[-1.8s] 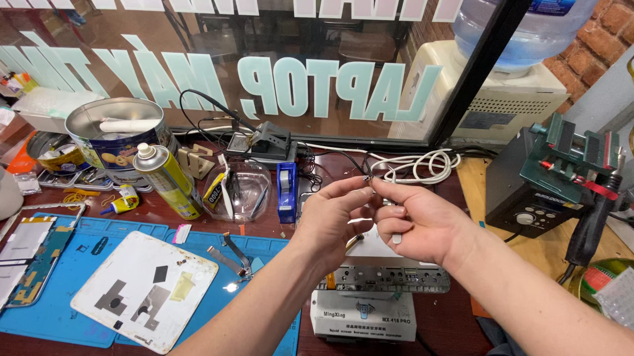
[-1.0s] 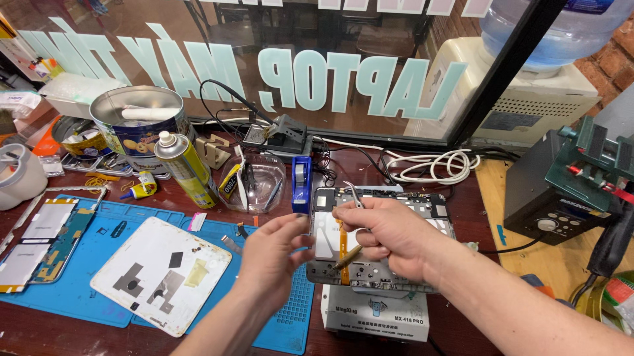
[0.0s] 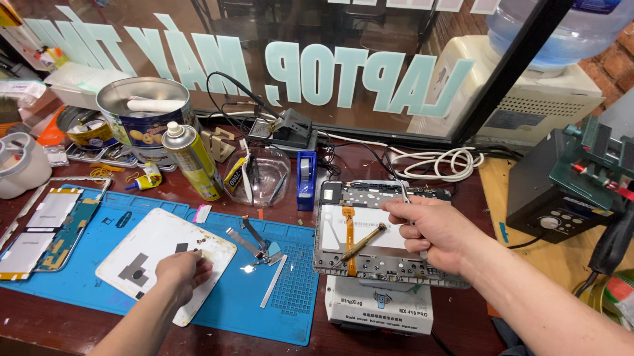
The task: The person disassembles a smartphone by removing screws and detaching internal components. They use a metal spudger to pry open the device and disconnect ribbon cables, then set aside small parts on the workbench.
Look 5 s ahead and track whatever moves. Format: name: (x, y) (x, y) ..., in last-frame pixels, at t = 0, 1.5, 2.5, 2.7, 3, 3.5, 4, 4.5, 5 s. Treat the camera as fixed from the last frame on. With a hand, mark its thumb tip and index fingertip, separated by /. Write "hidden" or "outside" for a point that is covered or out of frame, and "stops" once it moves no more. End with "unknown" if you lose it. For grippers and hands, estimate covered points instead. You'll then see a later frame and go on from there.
opened tablet chassis with orange ribbon cable: (386, 232) (407, 226) (407, 225) (405, 227) (407, 227) (406, 228) (397, 230) stops
curved metal tweezers: (404, 195) (417, 200) (441, 197) (454, 195) (459, 197) (464, 201) (474, 212) (469, 217) (469, 220)
brass precision screwdriver: (363, 244) (363, 244) (363, 244) (363, 244) (363, 244) (363, 244) (363, 244) (364, 238) (347, 195)
left hand: (199, 252)/(203, 255) (387, 188)/(388, 182) (386, 187)/(391, 179) (406, 191)/(404, 177) (415, 184)/(413, 180) (420, 201)/(427, 181) (343, 182)/(341, 176) (353, 236)/(348, 229) (352, 201)/(350, 203)
right hand: (391, 207)/(386, 209) (421, 204)/(408, 216) (439, 203)/(431, 212) (452, 201)/(442, 210) (457, 204)/(445, 214) (464, 205)/(451, 214) (459, 216)/(456, 224) (454, 223)/(452, 226) (455, 226)/(453, 232)

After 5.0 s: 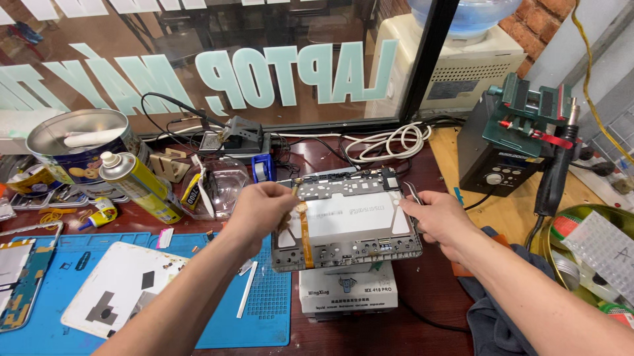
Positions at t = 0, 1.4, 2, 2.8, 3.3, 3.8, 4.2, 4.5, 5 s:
curved metal tweezers: (414, 195) (330, 217) (356, 202) (352, 200) (355, 200) (369, 177) (357, 190) stops
brass precision screwdriver: (294, 193) (287, 229) (274, 227) (262, 206) (208, 302) (221, 303) stops
left hand: (298, 198)/(298, 200) (309, 253)/(303, 245) (297, 244)/(288, 239) (271, 209)/(282, 211) (219, 293)/(212, 293) (236, 235)/(232, 237) (288, 181)/(279, 165) (291, 184)/(288, 176) (282, 202)/(279, 181)
right hand: (402, 203)/(402, 209) (320, 234)/(315, 233) (345, 214)/(341, 213) (344, 214)/(340, 212) (345, 211)/(341, 212) (368, 187)/(368, 196) (358, 198)/(360, 200) stops

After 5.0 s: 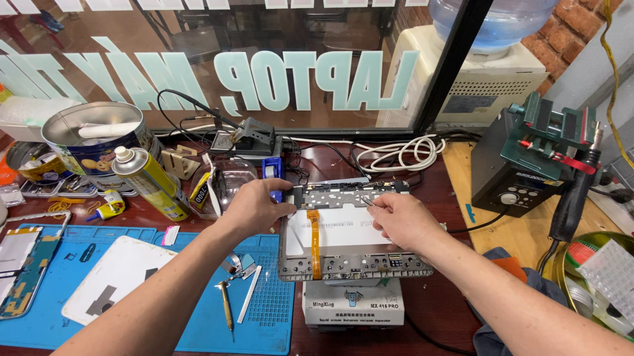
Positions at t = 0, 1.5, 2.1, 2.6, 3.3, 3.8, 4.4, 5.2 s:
opened tablet chassis with orange ribbon cable: (354, 229) (354, 231) (355, 224) (352, 203) (348, 223) (349, 225) (347, 229) (352, 234)
curved metal tweezers: (368, 201) (398, 184) (431, 191) (438, 181) (431, 194) (425, 193) (415, 200) (418, 202)
left hand: (291, 211)/(289, 189) (296, 191)/(277, 176) (288, 213)/(297, 213) (281, 192)/(295, 191) (280, 212)/(293, 206) (282, 212)/(292, 211) (284, 215)/(295, 214) (285, 215)/(289, 212)
right hand: (369, 211)/(369, 215) (397, 189)/(394, 195) (419, 198)/(414, 206) (424, 188)/(422, 193) (420, 205)/(419, 209) (416, 203)/(410, 208) (406, 207)/(402, 217) (409, 211)/(404, 222)

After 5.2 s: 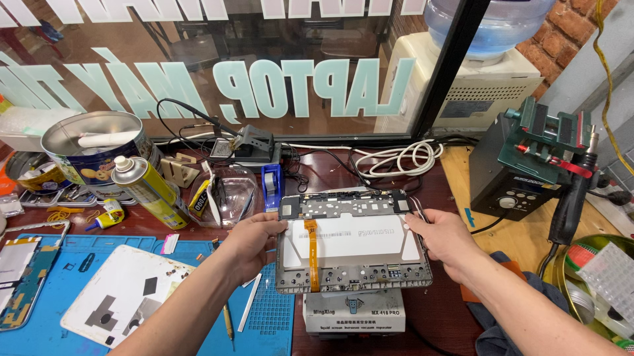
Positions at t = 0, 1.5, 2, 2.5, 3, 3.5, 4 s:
curved metal tweezers: (418, 208) (421, 209) (417, 182) (304, 222) (305, 220) (302, 226) (300, 226)
left hand: (284, 222)/(289, 219) (277, 217)/(287, 212) (288, 220)/(283, 205) (299, 230)/(282, 200) stops
right hand: (409, 217)/(404, 228) (410, 216)/(405, 228) (422, 182)/(415, 180) (311, 223)/(314, 220) (310, 224)/(314, 223) (308, 231)/(314, 229) (305, 232)/(312, 226)

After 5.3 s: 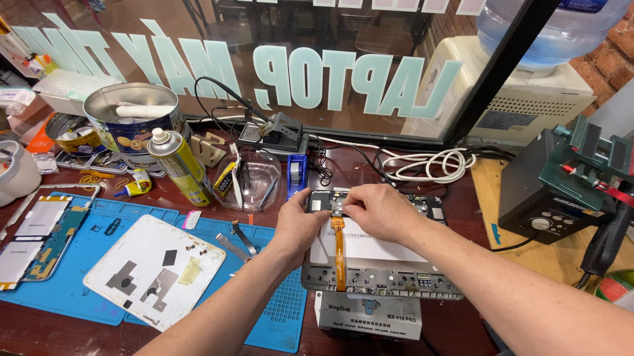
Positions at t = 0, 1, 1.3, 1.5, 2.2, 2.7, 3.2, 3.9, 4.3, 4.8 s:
curved metal tweezers: (342, 209) (336, 195) (340, 190) (334, 193) (336, 187) (342, 191) (345, 196) (332, 208) stops
left hand: (328, 214)/(309, 191) (332, 214)/(313, 188) (326, 213)/(312, 189) (327, 213)/(311, 188) (331, 209)/(313, 184) (333, 207)/(316, 189) (333, 208)/(317, 190) (323, 218)/(320, 197) stops
right hand: (347, 210)/(348, 210) (342, 199)/(345, 197) (346, 191)/(345, 188) (344, 197)/(341, 192) (349, 187)/(350, 184) (352, 194)/(352, 193) (352, 198)/(354, 195) (337, 211)/(339, 211) stops

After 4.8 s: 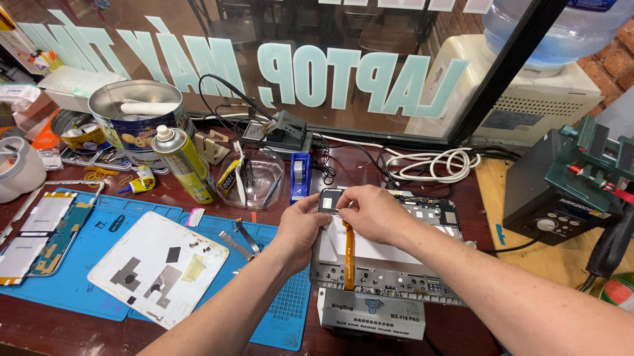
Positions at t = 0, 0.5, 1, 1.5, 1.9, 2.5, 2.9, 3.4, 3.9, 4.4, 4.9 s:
curved metal tweezers: (337, 211) (335, 216) (335, 218) (335, 217) (349, 194) (349, 200) (348, 204) (347, 206) (368, 192) (356, 212) (272, 248)
white flat ribbon cable strip: hidden hidden hidden hidden hidden hidden hidden hidden (261, 292) (266, 277) (271, 263)
left hand: (330, 218)/(326, 197) (330, 216)/(321, 196) (332, 217)/(319, 200) (330, 219)/(319, 203) (333, 217)/(316, 197) (332, 212)/(318, 190) (332, 212)/(318, 190) (336, 212)/(320, 188) (267, 209)/(266, 203) (270, 276)/(271, 266) (269, 267)/(269, 264)
right hand: (341, 213)/(343, 212) (339, 220)/(346, 217) (339, 221)/(346, 217) (339, 220)/(348, 216) (355, 199)/(357, 197) (354, 205)/(353, 204) (353, 208)/(353, 207) (354, 207)/(354, 207) (373, 194)/(377, 195) (345, 185)/(352, 186) (269, 232)/(273, 238)

